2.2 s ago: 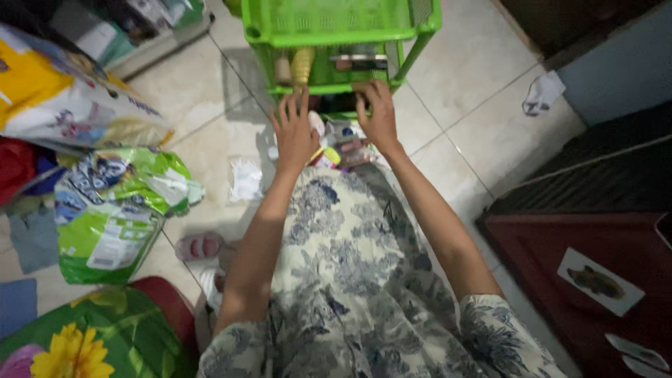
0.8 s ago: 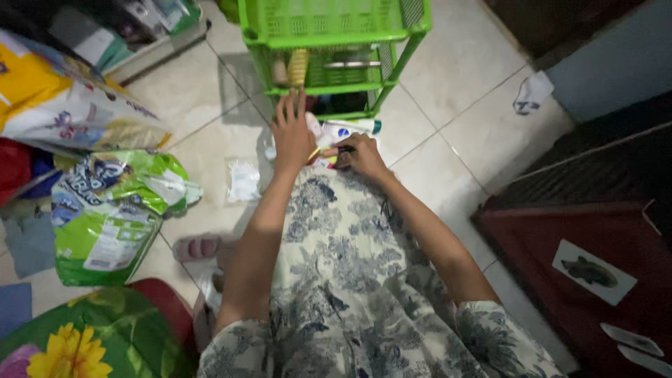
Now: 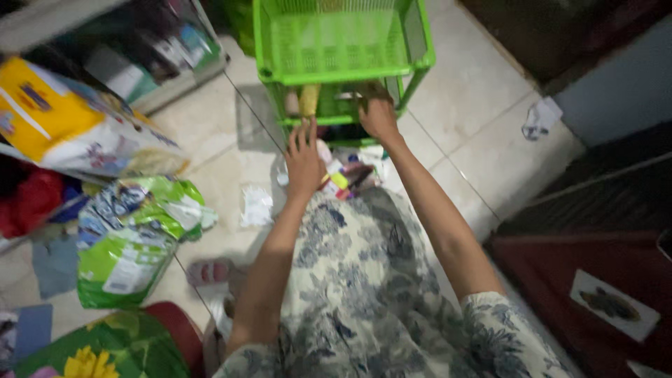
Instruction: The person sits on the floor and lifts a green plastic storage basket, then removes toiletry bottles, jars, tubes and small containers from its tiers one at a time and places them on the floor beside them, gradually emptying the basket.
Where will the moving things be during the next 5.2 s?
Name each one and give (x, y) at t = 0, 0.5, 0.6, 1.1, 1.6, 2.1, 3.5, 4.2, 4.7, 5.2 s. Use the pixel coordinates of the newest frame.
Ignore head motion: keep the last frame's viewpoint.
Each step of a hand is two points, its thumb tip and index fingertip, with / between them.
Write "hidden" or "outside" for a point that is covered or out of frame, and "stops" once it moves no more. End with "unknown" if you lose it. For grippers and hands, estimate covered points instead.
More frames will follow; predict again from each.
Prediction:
green plastic tiered basket: (339, 58) (342, 51) (341, 51) (341, 57) (338, 99) (339, 79) (342, 55) (342, 79) (341, 53) (339, 48)
slim silver-pink cosmetic tube: (351, 96) (353, 98) (354, 99) (356, 102) (348, 196) (357, 190) stops
right hand: (352, 94)/(357, 81) (351, 95)/(360, 86) (349, 100)/(356, 96) (352, 103)/(351, 95) (353, 199)/(348, 188) (357, 126)/(357, 115) (354, 120)/(358, 107) (360, 183)/(356, 162) (343, 86)/(347, 65) (345, 92)/(353, 65)

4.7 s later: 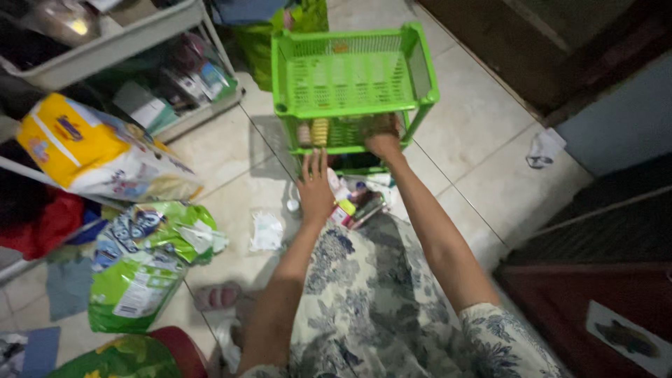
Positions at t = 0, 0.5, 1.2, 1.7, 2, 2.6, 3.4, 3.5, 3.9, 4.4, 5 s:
green plastic tiered basket: (352, 90) (350, 85) (351, 94) (352, 110) (349, 99) (348, 84) (335, 102) (337, 103) (342, 101) (349, 76) (341, 101)
yellow tube with orange cap: (320, 132) (320, 132) (320, 132) (320, 132) (320, 132) (320, 132) (320, 132) (320, 132) (320, 132) (354, 151) (398, 175)
small beige foundation bottle: (304, 134) (304, 134) (304, 134) (304, 134) (304, 134) (309, 124) (434, 225) (435, 224) (428, 218) stops
yellow-green spray bottle: (357, 124) (352, 122) (356, 216) (358, 223) (361, 216) stops
left hand: (323, 178)/(324, 139) (336, 177)/(322, 139) (336, 184)/(324, 145) (328, 187)/(322, 148) (329, 178)/(321, 144) (303, 132)/(285, 121) (299, 146)/(289, 137) (299, 147)/(287, 140) (302, 145)/(291, 138) (303, 126)/(290, 116) (300, 139)/(286, 135)
right hand: (353, 120)/(357, 101) (355, 126)/(362, 101) (366, 218)/(363, 199) (366, 220)/(361, 197) (346, 166)/(347, 150) (296, 128)/(304, 114) (428, 216)/(434, 208) (423, 219)/(444, 207) (387, 173)/(396, 155) (303, 121)/(311, 100) (400, 176)/(410, 163)

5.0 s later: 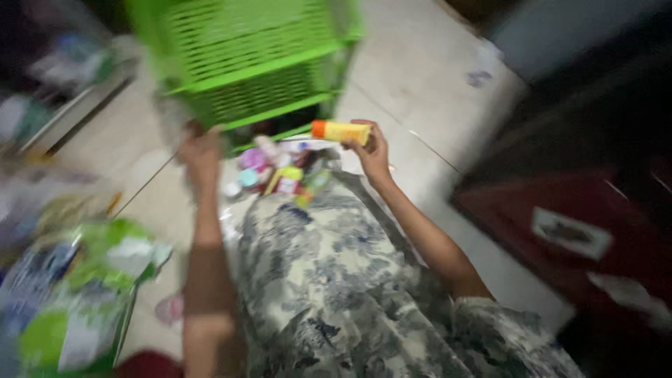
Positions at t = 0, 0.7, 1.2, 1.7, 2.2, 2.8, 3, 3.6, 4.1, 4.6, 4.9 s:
green plastic tiered basket: (252, 58) (251, 61) (252, 50) (256, 43) stops
yellow tube with orange cap: (342, 131) (413, 167) (412, 158) stops
black square box: hidden hidden hidden (298, 127) (216, 182) (190, 180) (187, 177) (155, 181) (166, 183) stops
small bottle with blue cap: hidden hidden hidden hidden hidden hidden hidden hidden hidden (341, 123) (382, 149)
left hand: (218, 115)/(200, 113) (221, 126)/(202, 117) (221, 115)/(204, 107) (258, 148)/(199, 126) (240, 194)/(180, 178) (198, 188)/(190, 150) (195, 178)/(188, 147) (184, 171)/(114, 184) (209, 185)/(155, 199) (252, 159)/(206, 148) (234, 136)/(186, 122)
right hand: (344, 133)/(353, 115) (411, 156)/(439, 137) (316, 130)/(314, 115) (310, 134)/(302, 123) (285, 170)/(279, 157) (275, 188)/(273, 180) (278, 188)/(276, 181) (293, 171)/(291, 162) (271, 113)/(270, 101) (344, 132)/(346, 112) (385, 154)/(384, 137)

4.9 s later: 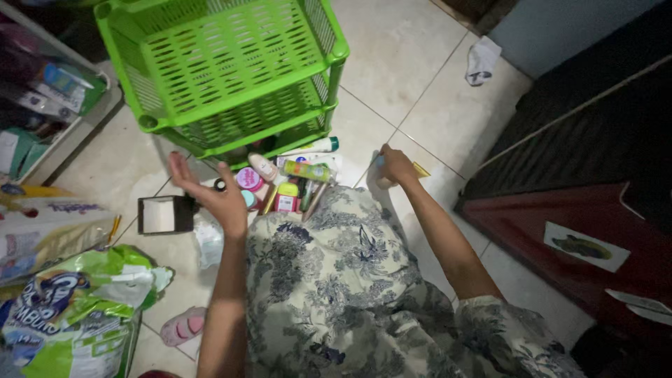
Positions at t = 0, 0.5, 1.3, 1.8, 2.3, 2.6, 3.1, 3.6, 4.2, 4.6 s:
green plastic tiered basket: (231, 73) (239, 64) (238, 39) (238, 54) (235, 62) (237, 60) (241, 39) (226, 61) (238, 58) (238, 35)
small dark bottle with silver cap: hidden hidden hidden (310, 131) (375, 147) stops
small jar with black lid: hidden hidden hidden hidden hidden hidden hidden (351, 148) (354, 159) (356, 168)
yellow-green spray bottle: (307, 170) (283, 184) (279, 204) stops
left hand: (223, 167)/(171, 159) (213, 134)/(191, 121) (219, 126)/(197, 114) (219, 131)/(198, 129) (218, 136)/(185, 117) (219, 132)/(188, 121) (218, 122)/(186, 107) (214, 136)/(186, 119) (220, 134)/(194, 126) (221, 123)/(194, 110)
right hand: (385, 167)/(382, 149) (301, 192)/(287, 178) (247, 128)/(250, 93) (310, 125)/(312, 119) (368, 151)/(377, 138) (310, 141)/(314, 123) (234, 97)/(231, 67) (341, 150)/(344, 137) (321, 155)/(316, 137) (242, 129)/(237, 119)

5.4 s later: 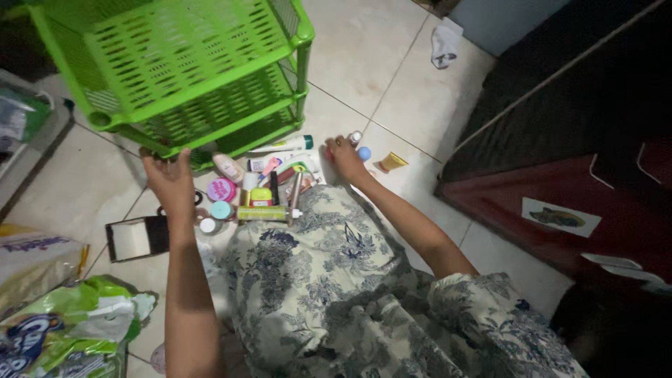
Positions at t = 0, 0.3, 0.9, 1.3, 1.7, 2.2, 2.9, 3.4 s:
green plastic tiered basket: (189, 71) (206, 65) (212, 50) (191, 69) (204, 62) (206, 40) (197, 72) (203, 77)
clear bottle with red cap: hidden hidden hidden hidden hidden hidden (276, 136) (403, 131)
right hand: (328, 148)/(320, 134) (308, 147)/(304, 122) (196, 138)/(208, 117) (322, 127)/(333, 103) (332, 128)/(341, 96) (190, 134)/(191, 115) (278, 146)/(295, 125) (394, 128)/(418, 113)

